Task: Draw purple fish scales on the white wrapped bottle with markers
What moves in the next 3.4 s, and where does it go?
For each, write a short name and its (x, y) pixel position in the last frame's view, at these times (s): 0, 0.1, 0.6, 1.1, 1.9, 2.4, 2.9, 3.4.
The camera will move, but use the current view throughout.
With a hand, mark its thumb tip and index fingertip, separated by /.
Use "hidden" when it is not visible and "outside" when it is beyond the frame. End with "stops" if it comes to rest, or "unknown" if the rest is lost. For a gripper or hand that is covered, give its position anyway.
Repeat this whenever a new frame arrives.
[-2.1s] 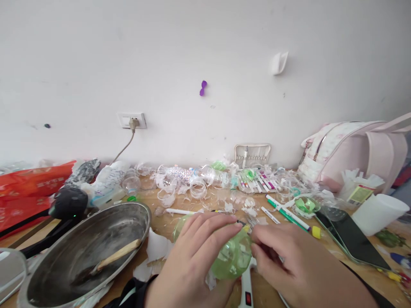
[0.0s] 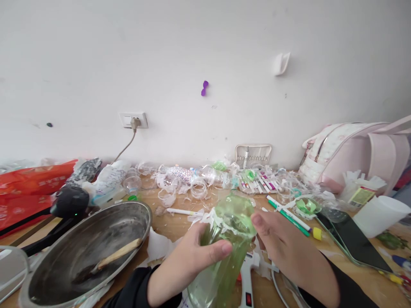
green plastic bottle: (223, 251) (223, 251) (225, 248) (229, 230) (242, 236) (249, 239) (252, 239) (254, 234)
torn white paper strip: (213, 222) (212, 221) (211, 222) (202, 228) (212, 227) (218, 224) (217, 227) (220, 229)
left hand: (231, 242)/(233, 225) (234, 244)/(239, 223) (237, 243)/(238, 215) (242, 248)/(239, 210) (225, 232)/(220, 226) (215, 225)/(215, 234) (211, 225)/(216, 230) (214, 235)/(218, 241)

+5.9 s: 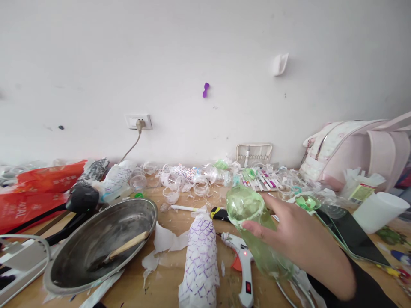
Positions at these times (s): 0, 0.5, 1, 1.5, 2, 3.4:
green plastic bottle: (257, 229) (258, 230) (249, 225) (225, 241) (224, 243) (232, 220)
right hand: (242, 220)/(252, 202) (243, 220)/(253, 198) (238, 228)/(244, 198) (227, 264)/(226, 218) (234, 255)/(238, 239) (226, 237)/(233, 204)

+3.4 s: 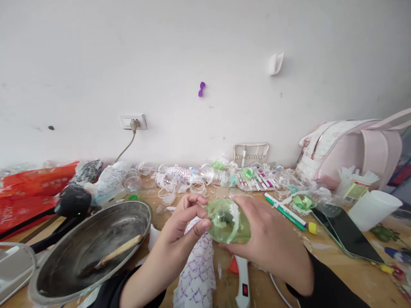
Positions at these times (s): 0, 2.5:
green plastic bottle: (227, 222) (270, 202)
left hand: (209, 219)/(210, 229) (228, 153)/(216, 146)
right hand: (221, 239)/(228, 205) (274, 195)/(271, 190)

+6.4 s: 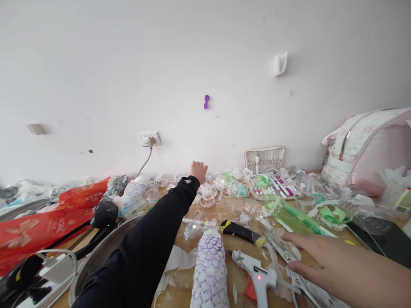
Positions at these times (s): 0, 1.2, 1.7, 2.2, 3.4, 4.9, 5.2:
clear plastic bottle section: hidden hidden (237, 193) (250, 203) (233, 236) (232, 245) (232, 246)
white paper patch: hidden hidden (244, 198) (262, 201) (249, 229) stops
right hand: (294, 260)/(291, 264) (285, 268)/(276, 262) (289, 274)/(282, 265) (271, 215)/(263, 194) (249, 239)/(258, 239) (251, 245)/(267, 270) (251, 248)/(269, 273)

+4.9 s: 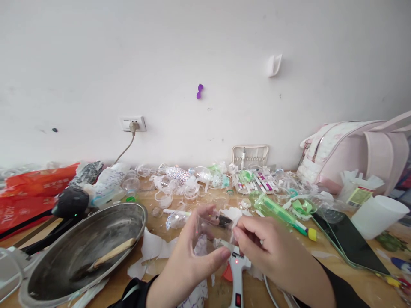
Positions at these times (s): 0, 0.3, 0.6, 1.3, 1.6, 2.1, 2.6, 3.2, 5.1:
clear plastic bottle section: (217, 230) (217, 231) (217, 231) (217, 228) (214, 226) (214, 230) (216, 233) (220, 242) hidden
white paper patch: (233, 216) (233, 217) (234, 217) (233, 216) (229, 212) (229, 211) (236, 226) (244, 242) hidden
left hand: (227, 246)/(213, 207) (227, 249)/(214, 209) (227, 250)/(215, 211) (226, 245)/(211, 207) (226, 241)/(206, 203) (227, 245)/(206, 205) (223, 250)/(221, 213) (210, 227)/(236, 231) unknown
right hand: (235, 229)/(248, 250) (235, 232)/(250, 252) (238, 233)/(252, 250) (247, 235)/(257, 246) (239, 235)/(236, 235) (239, 232)/(239, 237) (240, 239)/(245, 242) (252, 248)/(256, 244) outside

